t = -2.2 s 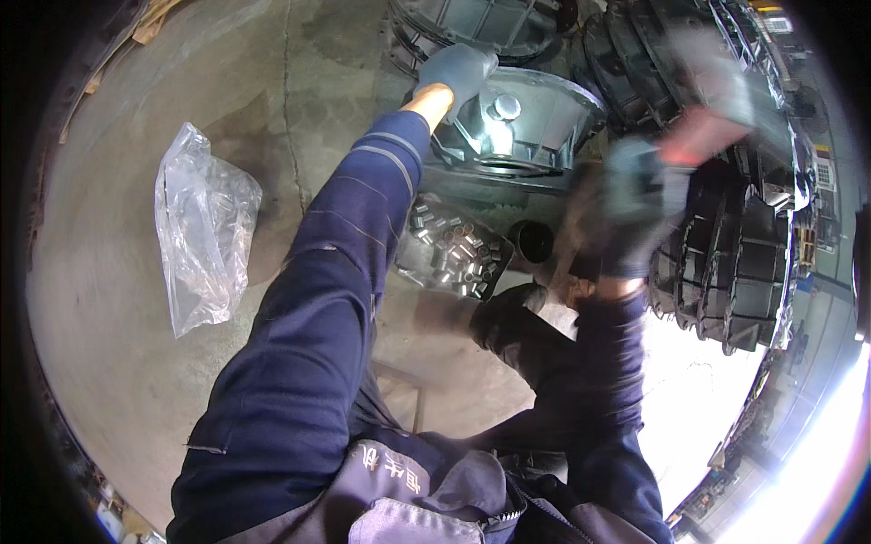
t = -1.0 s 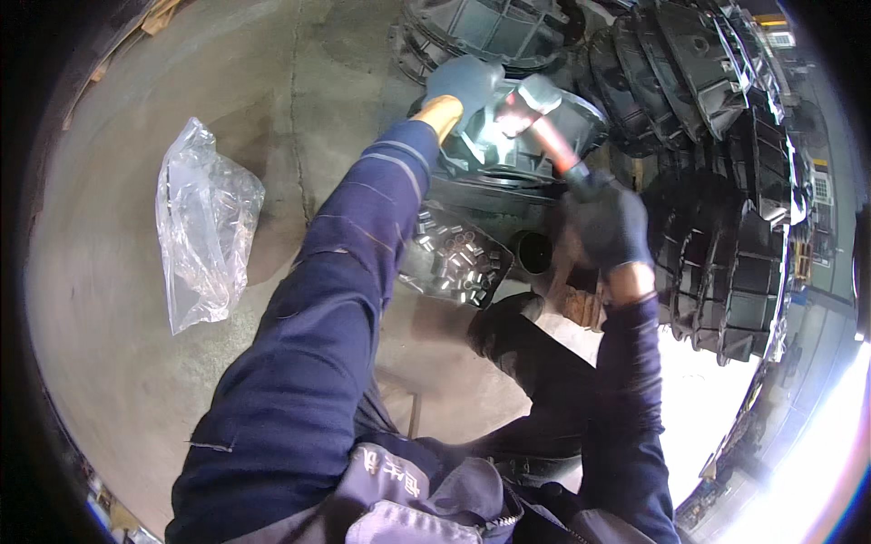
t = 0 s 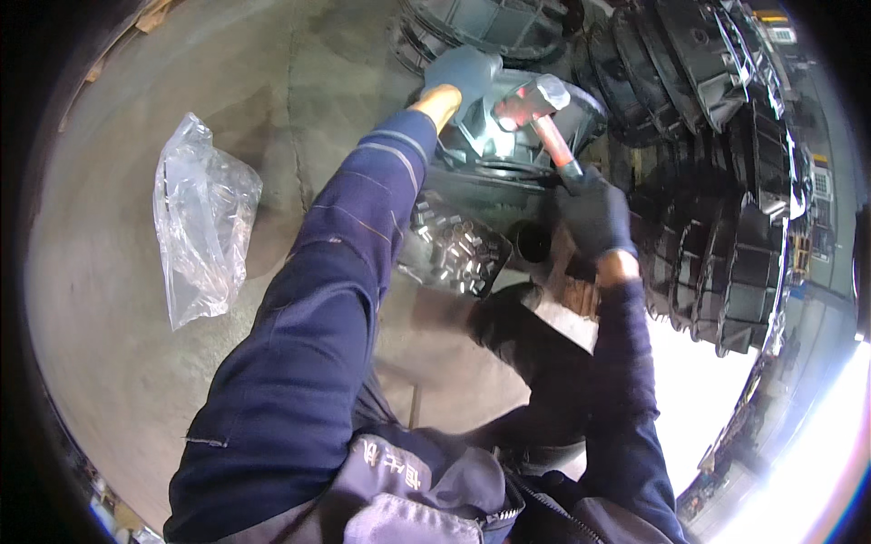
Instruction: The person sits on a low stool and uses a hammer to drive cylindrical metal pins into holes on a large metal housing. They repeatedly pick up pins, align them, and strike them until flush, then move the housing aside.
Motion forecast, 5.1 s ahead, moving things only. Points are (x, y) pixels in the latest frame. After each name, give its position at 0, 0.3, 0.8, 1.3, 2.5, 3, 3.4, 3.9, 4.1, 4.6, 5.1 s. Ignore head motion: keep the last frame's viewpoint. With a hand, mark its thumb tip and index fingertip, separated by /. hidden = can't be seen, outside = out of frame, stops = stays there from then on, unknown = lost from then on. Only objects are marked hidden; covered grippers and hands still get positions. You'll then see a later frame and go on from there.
red-handled hammer: (548, 133) (808, 116) (809, 111) (761, 94) (805, 166) (811, 137) (569, 165) (538, 150) (500, 233) (460, 261) (449, 277)
left hand: (497, 64)/(484, 74) (495, 64)/(482, 71) (495, 64)/(484, 72) (492, 61)/(478, 71) (493, 69)/(486, 78) (489, 73)/(480, 80) (493, 67)/(477, 78) (491, 74)/(482, 76) (491, 62)/(475, 71) (454, 67)/(447, 72) (449, 77)/(440, 74)
right hand: (563, 175)/(577, 173) (720, 128)/(715, 121) (731, 123)/(724, 129) (698, 131)/(703, 132) (692, 140)/(692, 136) (688, 127)/(690, 130) (560, 214)/(577, 217) (537, 206)/(550, 212) (483, 270)/(488, 275) (455, 257)/(470, 258) (503, 119)/(518, 115)

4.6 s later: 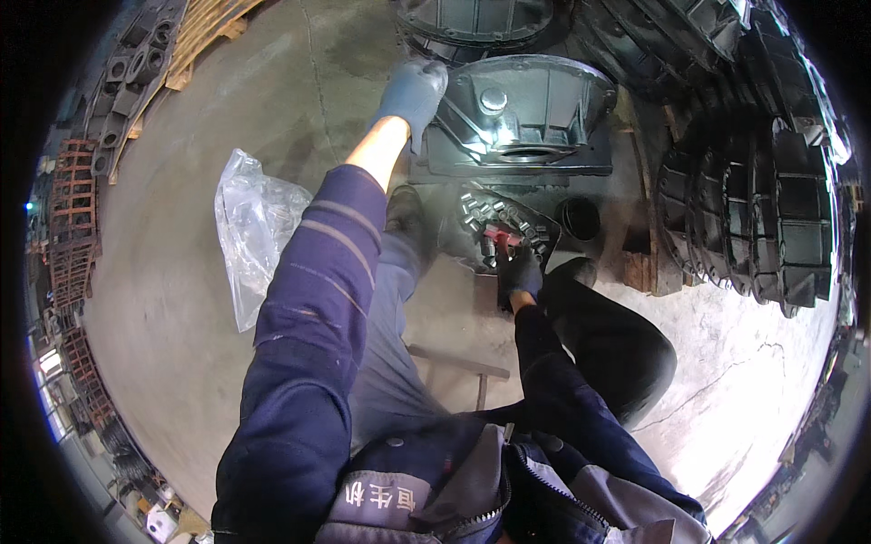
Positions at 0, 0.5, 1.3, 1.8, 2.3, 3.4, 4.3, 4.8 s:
red-handled hammer: (506, 246) (498, 263) stops
large dark metal housing: (524, 113) (524, 113) (527, 111) (542, 105) (539, 100) (538, 131) (552, 125) (556, 121)
left hand: (442, 62)/(442, 69) (449, 73)/(444, 72) (438, 67)/(434, 81) (502, 29)/(474, 38) (551, 39)/(518, 56) (520, 34)/(494, 54) (520, 34)/(485, 46) (539, 39)/(514, 39)
right hand: (501, 243)/(517, 243) (500, 96)/(516, 89) (510, 170)/(498, 161) (558, 142)/(525, 135) (569, 144)/(549, 136) (574, 209)/(562, 212) (536, 245)/(540, 249) (573, 194)/(571, 196)

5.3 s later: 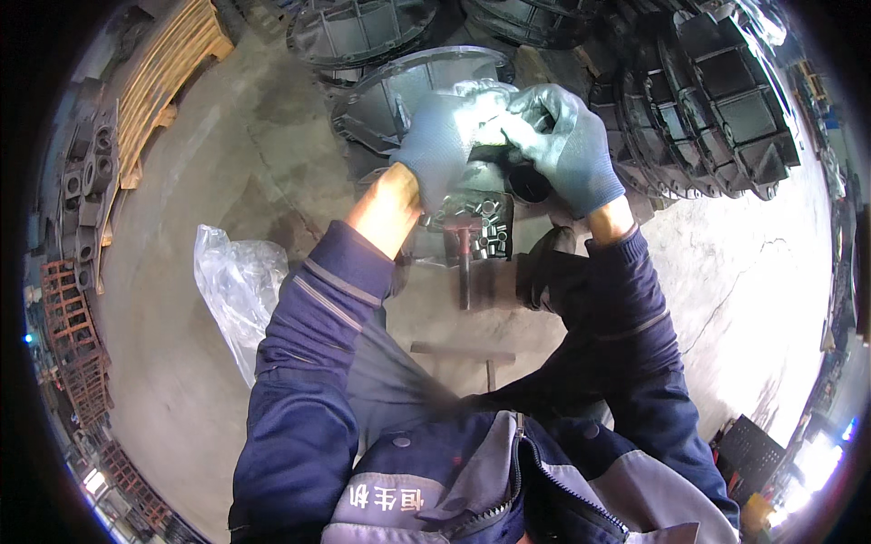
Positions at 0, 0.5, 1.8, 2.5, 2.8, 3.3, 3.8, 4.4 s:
brass-lined hollow metal pin: (495, 125) (500, 123) (523, 106) (518, 112) (519, 115) (559, 166) (533, 187) (527, 187)
left hand: (505, 108)/(515, 101) (486, 93)/(508, 88) (504, 104)/(511, 83) (506, 108)/(515, 83) (506, 111)/(517, 86) (445, 64)/(416, 64) stops
right hand: (512, 129)/(521, 102) (517, 118)/(525, 90) (524, 116)/(527, 90) (521, 125)/(516, 94) (520, 127)/(515, 98) (551, 173)/(555, 162) (529, 187)/(537, 185) (521, 190)/(532, 189)

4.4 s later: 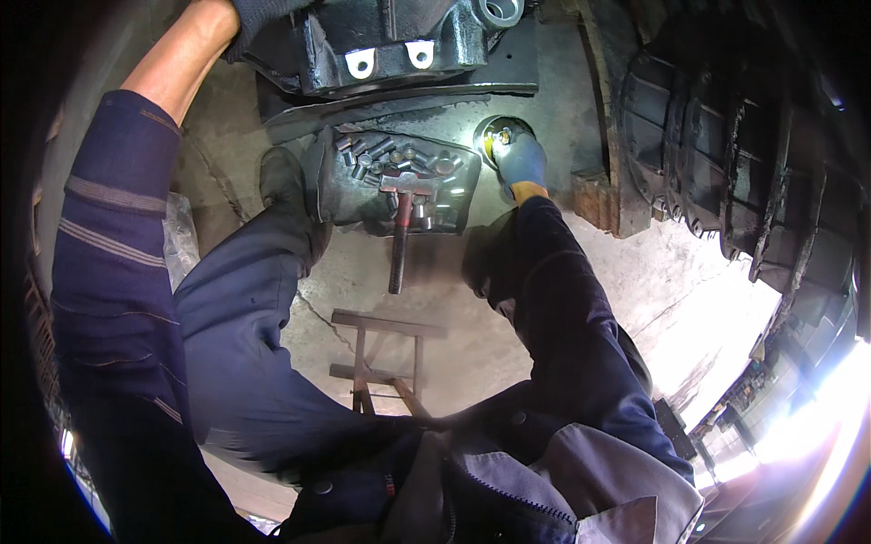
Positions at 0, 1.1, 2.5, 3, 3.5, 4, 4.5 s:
brass-lined hollow metal pin: (504, 137) (595, 96) (517, 1) (515, 1) outside (510, 2) (510, 2)
right hand: (494, 141)/(509, 140) (574, 99)/(586, 84) (524, 19)/(544, 9) (514, 21)/(545, 8) (514, 19)/(544, 8) (456, 204)/(467, 203) (389, 232)/(387, 241)

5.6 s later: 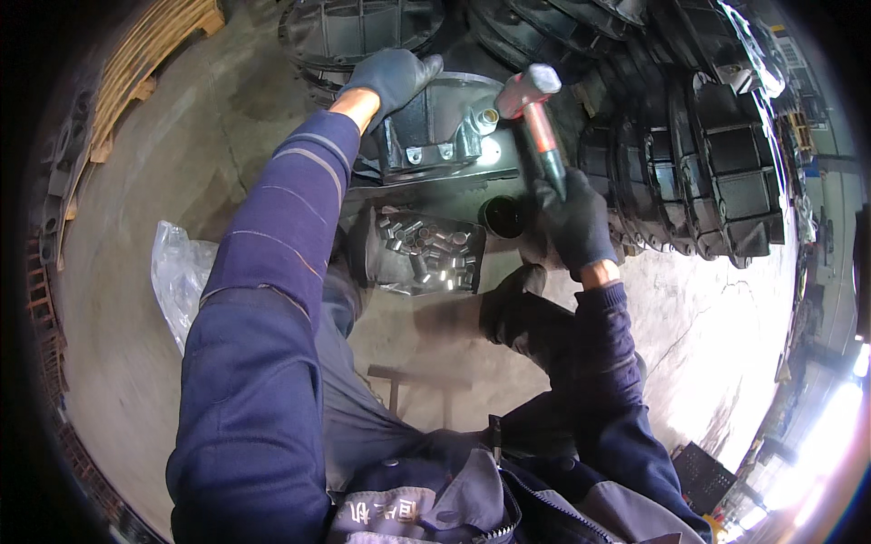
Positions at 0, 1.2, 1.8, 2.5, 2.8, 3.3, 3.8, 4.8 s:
red-handled hammer: (539, 126) (448, 267) (423, 285) (423, 285) (423, 285) (423, 285) (453, 270) (706, 104)
round-headed steel driving punch: hidden hidden hidden (516, 127) (488, 114) (491, 116) stops
right hand: (543, 183)/(556, 172) (439, 299)/(442, 311) (435, 239)/(449, 244) (533, 120)/(525, 120) (485, 108)/(497, 108) (433, 305)/(441, 303) (444, 277)/(441, 278) (621, 114)/(618, 115)

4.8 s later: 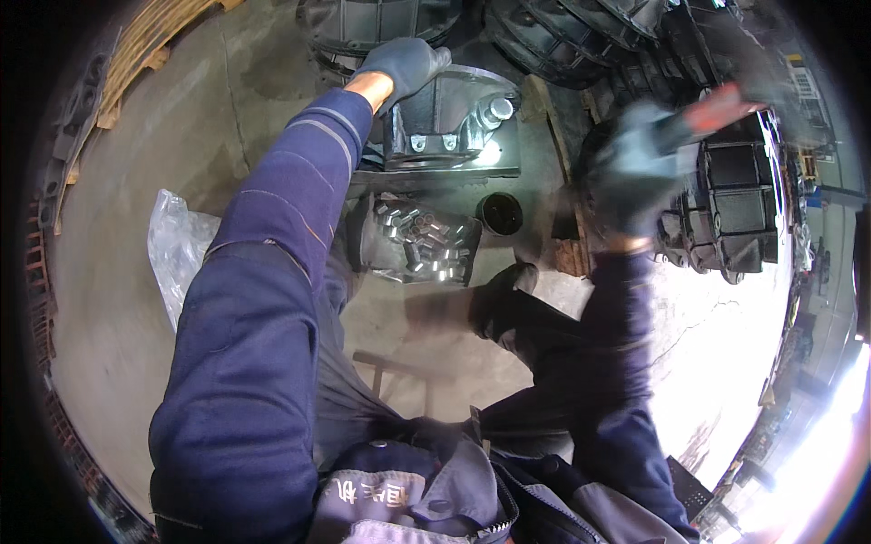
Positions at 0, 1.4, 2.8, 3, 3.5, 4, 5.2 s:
red-handled hammer: (708, 116) (620, 46) (538, 133) (605, 76) (555, 108) (539, 125) (443, 265)
right hand: (624, 119)/(620, 120) (629, 123)/(642, 116) (560, 159)/(571, 158) (617, 138)/(631, 139) (581, 163)/(594, 158) (560, 167)/(568, 163) (434, 270)/(446, 273)

